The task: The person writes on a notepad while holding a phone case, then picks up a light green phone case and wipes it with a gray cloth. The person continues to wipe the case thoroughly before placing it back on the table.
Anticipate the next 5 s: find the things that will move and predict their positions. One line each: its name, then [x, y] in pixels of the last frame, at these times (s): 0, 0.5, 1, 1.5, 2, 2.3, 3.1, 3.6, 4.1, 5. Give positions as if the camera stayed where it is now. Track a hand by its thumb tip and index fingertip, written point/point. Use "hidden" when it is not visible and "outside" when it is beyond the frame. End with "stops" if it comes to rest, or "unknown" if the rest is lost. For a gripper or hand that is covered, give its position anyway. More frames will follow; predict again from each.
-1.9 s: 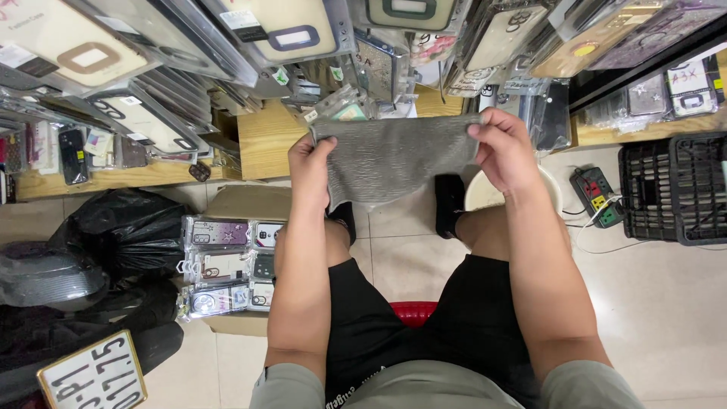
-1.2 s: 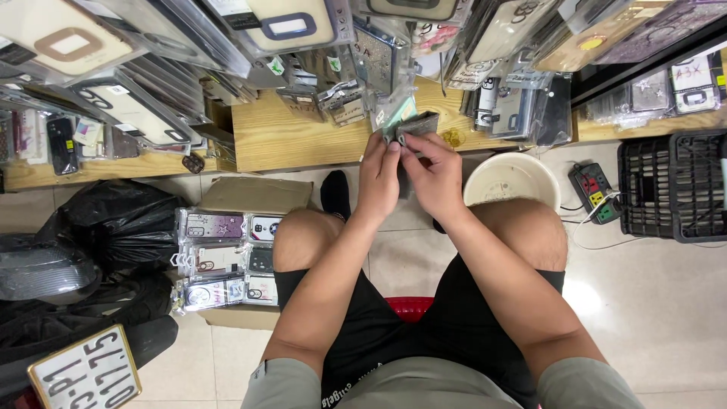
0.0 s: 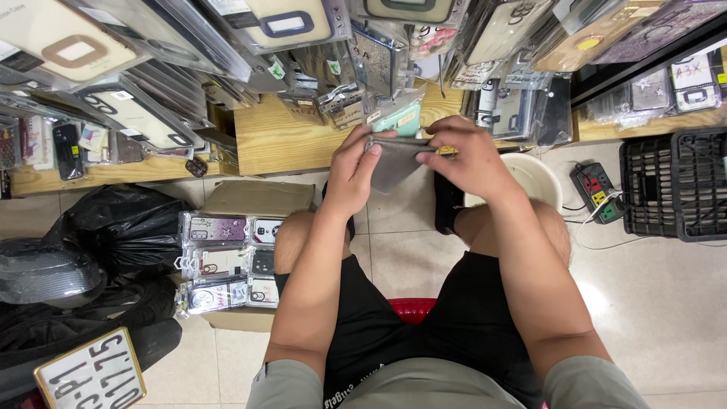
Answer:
gray cloth: [398, 159] [397, 131] [407, 131] [398, 118] [404, 116] [380, 146] [370, 194] [406, 133] [382, 162] [427, 169]
light green phone case in plastic sleeve: [396, 120] [386, 112] [384, 107] [388, 190] [384, 191] [369, 112] [334, 134] [407, 205] [386, 123] [352, 153]
left hand: [374, 141]/[397, 131] [382, 137]/[389, 126] [400, 149]/[392, 113] [388, 147]/[360, 110] [370, 145]/[398, 126] [353, 140]/[369, 133] [331, 139]/[310, 95] [405, 182]/[414, 146] [339, 153]/[373, 140] [341, 145]/[330, 108]
right hand: [420, 157]/[430, 153] [412, 133]/[407, 139] [414, 139]/[413, 128] [392, 162]/[385, 142] [385, 174]/[375, 135] [359, 209]/[353, 167] [384, 210]/[359, 182] [390, 170]/[405, 111] [364, 214]/[352, 177] [453, 155]/[440, 141]

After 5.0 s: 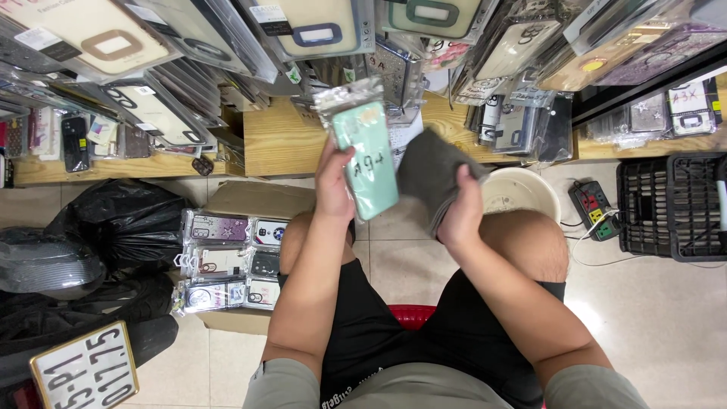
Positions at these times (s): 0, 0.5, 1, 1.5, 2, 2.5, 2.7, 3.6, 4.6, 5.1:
gray cloth: [435, 176] [408, 153] [371, 211] [463, 157] [420, 161] [416, 180] [431, 142] [448, 144] [444, 159] [427, 166]
light green phone case in plastic sleeve: [363, 157] [389, 214] [339, 147] [367, 158] [382, 167] [355, 150] [389, 162] [375, 130] [364, 130] [350, 129]
left hand: [355, 148]/[345, 112] [359, 156]/[382, 141] [312, 138]/[314, 129] [362, 140]/[356, 137] [369, 150]/[368, 139] [329, 137]/[325, 126] [381, 153]/[378, 150] [382, 150]/[371, 142] [377, 154]/[371, 139] [361, 152]/[356, 140]
right hand: [461, 163]/[448, 149] [379, 203]/[371, 165] [367, 248]/[347, 222] [484, 132]/[479, 140] [415, 176]/[414, 148] [420, 167]/[413, 169] [432, 154]/[425, 131] [456, 133]/[453, 122] [440, 166]/[436, 131] [422, 177]/[423, 149]

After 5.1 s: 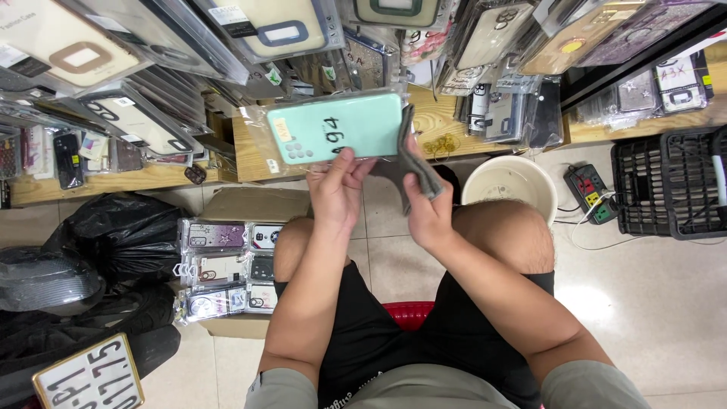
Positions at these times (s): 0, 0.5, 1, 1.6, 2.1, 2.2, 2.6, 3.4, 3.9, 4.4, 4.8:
gray cloth: [411, 161] [437, 119] [416, 150] [369, 176] [391, 125] [395, 116] [424, 125] [390, 135] [394, 152] [405, 143] [396, 149]
light green phone case in plastic sleeve: [334, 130] [359, 128] [345, 120] [344, 119] [390, 204] [398, 197] [380, 153] [389, 197] [383, 206] [383, 173] [386, 211]
left hand: [347, 152]/[340, 140] [374, 154]/[370, 146] [360, 136]/[350, 123] [343, 152]/[344, 157] [371, 155]/[403, 134] [404, 167]/[405, 131] [369, 141]/[376, 123] [385, 154]/[391, 120] [395, 176]/[410, 162] [395, 172]/[399, 151] [391, 171]/[399, 146]
right hand: [407, 172]/[407, 144] [451, 120]/[446, 104] [414, 142]/[406, 141] [350, 225]/[339, 188] [382, 152]/[365, 120] [401, 135]/[388, 104] [429, 146]/[415, 110] [384, 166]/[377, 127] [391, 202]/[377, 154] [410, 157]/[399, 131] [384, 208]/[371, 162]

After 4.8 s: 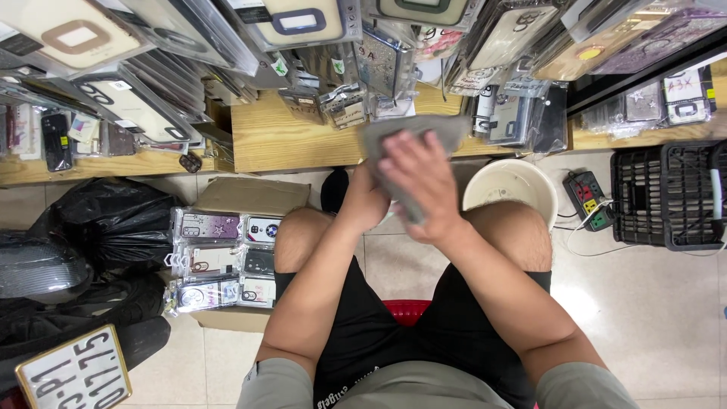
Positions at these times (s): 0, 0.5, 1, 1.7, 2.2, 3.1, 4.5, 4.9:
gray cloth: [407, 150] [411, 149] [448, 136] [411, 153] [409, 146] [401, 140] [418, 133] [431, 143]
light green phone case in plastic sleeve: [390, 211] [390, 180] [398, 190] [389, 215] [389, 199] [393, 204] [393, 192] [394, 185]
left hand: [397, 170]/[407, 145] [408, 178]/[410, 178] [408, 177]/[417, 144] [397, 189]/[414, 173] [401, 177]/[412, 166] [399, 176]/[406, 153] [401, 178]/[401, 142] [401, 176]/[400, 132]
right hand: [391, 210]/[380, 162] [408, 164]/[399, 138] [435, 180]/[428, 134] [395, 193]/[383, 157] [409, 174]/[392, 145] [398, 179]/[386, 149] [425, 149]/[417, 122] [446, 127]/[436, 135]

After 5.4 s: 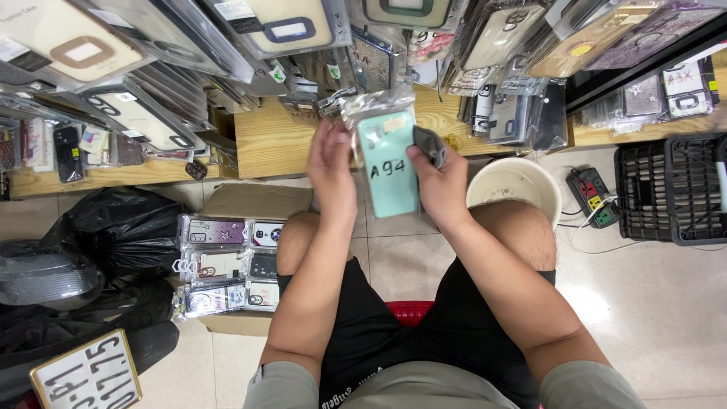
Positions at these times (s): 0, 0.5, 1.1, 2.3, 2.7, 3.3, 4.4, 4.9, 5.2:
gray cloth: [429, 145] [391, 174] [397, 174] [457, 119] [360, 205] [407, 149] [380, 179] [416, 136] [425, 137]
light green phone case in plastic sleeve: [387, 162] [368, 150] [327, 144] [404, 179] [346, 140] [391, 216] [344, 154] [383, 163] [363, 148]
left hand: [345, 137]/[326, 121] [355, 146]/[360, 119] [294, 121]/[312, 100] [399, 169]/[398, 131] [319, 139]/[335, 111] [359, 151]/[399, 142] [335, 150]/[336, 117] [371, 165]/[368, 125] [351, 152]/[343, 121]
right hand: [410, 149]/[410, 140] [388, 191]/[386, 160] [411, 182]/[402, 156] [471, 101]/[476, 109] [338, 247]/[330, 207] [370, 194]/[364, 152] [380, 211]/[370, 170] [415, 152]/[411, 114] [445, 128]/[422, 122]

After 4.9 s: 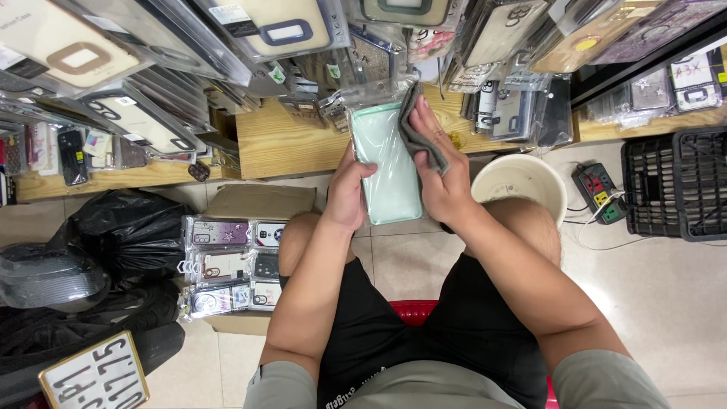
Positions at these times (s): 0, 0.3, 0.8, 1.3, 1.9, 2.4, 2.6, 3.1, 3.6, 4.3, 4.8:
gray cloth: [418, 134] [428, 135] [395, 147] [445, 106] [402, 165] [446, 134] [425, 153] [430, 153] [427, 135] [407, 156] [459, 107]
light green phone case in plastic sleeve: [385, 161] [365, 147] [366, 134] [412, 175] [324, 132] [379, 138] [360, 138] [377, 147] [389, 153] [353, 144] [371, 142]
left hand: [373, 164]/[369, 123] [352, 150]/[345, 119] [376, 152]/[365, 121] [405, 176]/[406, 142] [306, 134]/[289, 119] [402, 153]/[394, 130] [384, 148]/[377, 129] [412, 156]/[400, 141] [410, 159]/[399, 152] [385, 148]/[380, 141] [388, 163]/[373, 133]
right hand: [417, 151]/[412, 112] [448, 126]/[424, 120] [384, 167]/[385, 124] [457, 107]/[442, 81] [422, 145]/[402, 150] [457, 125]/[447, 110] [426, 134]/[414, 133] [428, 132]/[419, 132] [451, 104]/[436, 110] [404, 128]/[401, 136] [464, 90]/[451, 81]

